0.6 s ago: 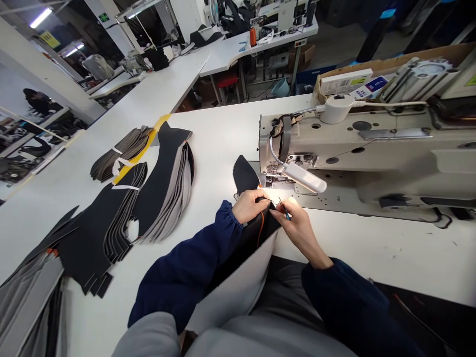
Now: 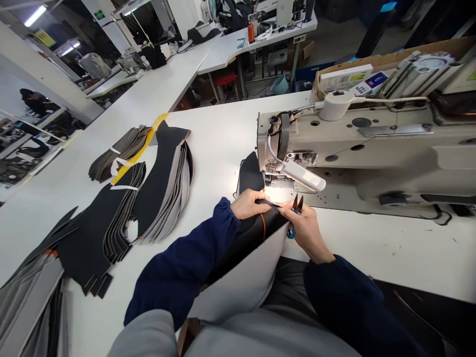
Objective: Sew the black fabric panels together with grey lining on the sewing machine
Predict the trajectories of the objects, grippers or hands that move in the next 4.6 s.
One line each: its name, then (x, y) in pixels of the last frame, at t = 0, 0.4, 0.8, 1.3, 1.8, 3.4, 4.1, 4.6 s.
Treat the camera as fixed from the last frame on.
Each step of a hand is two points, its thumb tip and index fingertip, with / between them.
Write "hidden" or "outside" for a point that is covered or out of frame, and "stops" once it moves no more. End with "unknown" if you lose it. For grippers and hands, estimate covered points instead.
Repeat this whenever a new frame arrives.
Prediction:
blue thread snips: (295, 216) (297, 217) (292, 217) (292, 218) (276, 215) hidden (294, 214) (286, 207)
sewn black and grey panel: (251, 238) (256, 236) (254, 235) (254, 236) (255, 236) (257, 234) (257, 229) (256, 229)
right hand: (280, 208)/(288, 215) (282, 208)/(287, 212) (278, 208)/(286, 215) (277, 208)/(283, 213) (273, 216)/(270, 209) unknown

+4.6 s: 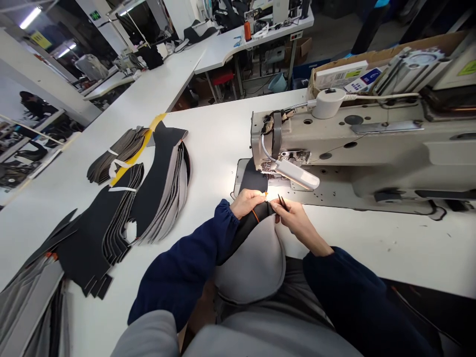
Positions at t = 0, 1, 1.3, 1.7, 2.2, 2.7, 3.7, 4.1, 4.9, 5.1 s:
blue thread snips: (283, 205) hidden hidden hidden (306, 168) stops
black panel with orange piping: (157, 178) (135, 175) (123, 178) (165, 190) (210, 202) (219, 187) (220, 183) (226, 181) stops
grey-backed lining piece: (87, 235) (87, 235) (87, 235) (87, 235) (101, 211) (214, 240) (236, 228) (241, 227) (245, 227) (245, 228)
left hand: (267, 197)/(260, 205) (164, 193)/(165, 193) (160, 187)/(165, 179) (150, 194)/(152, 192) (81, 194)/(91, 192) (207, 213)/(210, 208) (247, 190)/(253, 186) (256, 187)/(261, 183) (262, 185)/(266, 183) (262, 186)/(265, 183)

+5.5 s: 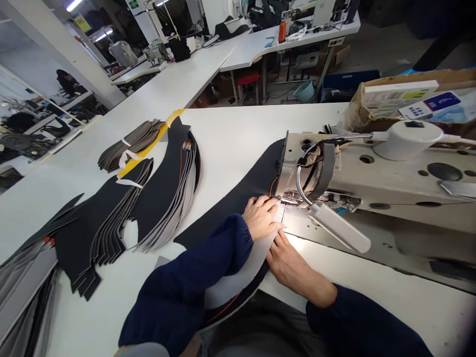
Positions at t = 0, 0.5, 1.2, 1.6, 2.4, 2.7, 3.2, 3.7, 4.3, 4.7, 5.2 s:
black panel with orange piping: (238, 200) (233, 214) (240, 199) (239, 191) (241, 181) (242, 175) (240, 172) (234, 173) (231, 173) (227, 176) (224, 180)
grey-backed lining piece: (249, 263) (252, 230) (260, 218) (262, 209) (262, 201) (262, 196) (261, 189) (260, 185) (258, 180) (255, 178) (254, 175)
left hand: (283, 223)/(279, 209) (264, 265)/(272, 243) (269, 251)/(274, 243) (272, 244)/(275, 237) (271, 234)/(274, 230) (269, 237)/(274, 229) (273, 229)/(274, 227) (267, 235)/(267, 233) (274, 226)/(274, 226) (277, 220)/(280, 219) (270, 227)/(274, 226)
right hand: (268, 256)/(263, 247) (258, 306)/(252, 278) (271, 272)/(265, 254) (270, 268)/(264, 252) (264, 262)/(259, 249) (264, 263)/(258, 250) (260, 255)/(257, 247) (260, 254)/(256, 245) (267, 239)/(261, 234) (268, 238)/(265, 228) (274, 236)/(271, 222)

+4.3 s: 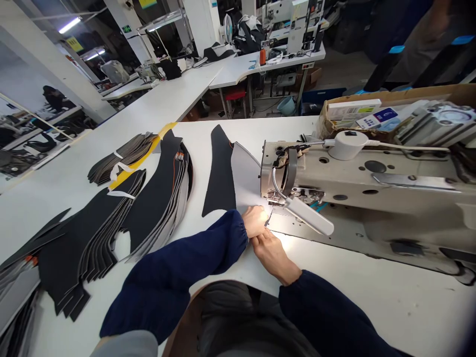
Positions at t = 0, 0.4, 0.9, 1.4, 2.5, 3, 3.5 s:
black panel with orange piping: (222, 178) (218, 182) (216, 185) (213, 186) hidden hidden (221, 183)
grey-backed lining piece: (246, 183) (243, 182) (241, 179) (240, 179) hidden hidden (233, 162)
right hand: (257, 238)/(252, 233) (258, 237)/(255, 228) (263, 234)/(260, 221) (273, 236)/(265, 227) unknown

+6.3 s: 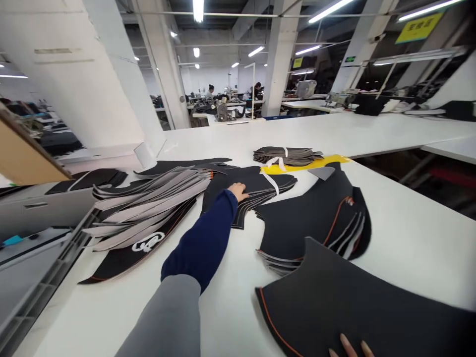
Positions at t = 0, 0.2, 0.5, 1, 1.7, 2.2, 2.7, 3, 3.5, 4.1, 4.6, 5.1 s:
black panel with orange piping: hidden (370, 337) (326, 315) (309, 302) (361, 310) (361, 319) (360, 321) (360, 323) (365, 324) (351, 318) (369, 321) (381, 313)
grey-backed lining piece: (234, 185) (239, 185) (246, 190) (350, 256) outside outside outside outside outside outside outside outside
left hand: (248, 194)/(244, 190) (248, 194)/(244, 194) (247, 198)/(242, 197) (320, 196)/(306, 197) outside outside outside outside outside outside outside outside

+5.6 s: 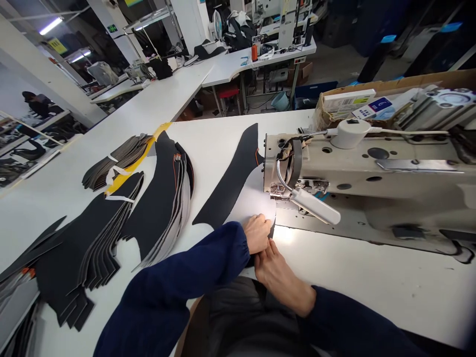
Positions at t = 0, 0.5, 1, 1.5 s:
black panel with orange piping: (231, 184) (232, 179) (227, 176) (224, 175)
grey-backed lining piece: (253, 201) (252, 197) (251, 190) (249, 181)
left hand: (264, 235)/(266, 232) (258, 234)/(259, 230) (265, 229)/(263, 229) (266, 222)/(265, 222)
right hand: (262, 263)/(255, 249) (256, 255)/(252, 243) (257, 251)/(254, 252) (261, 238)/(256, 233)

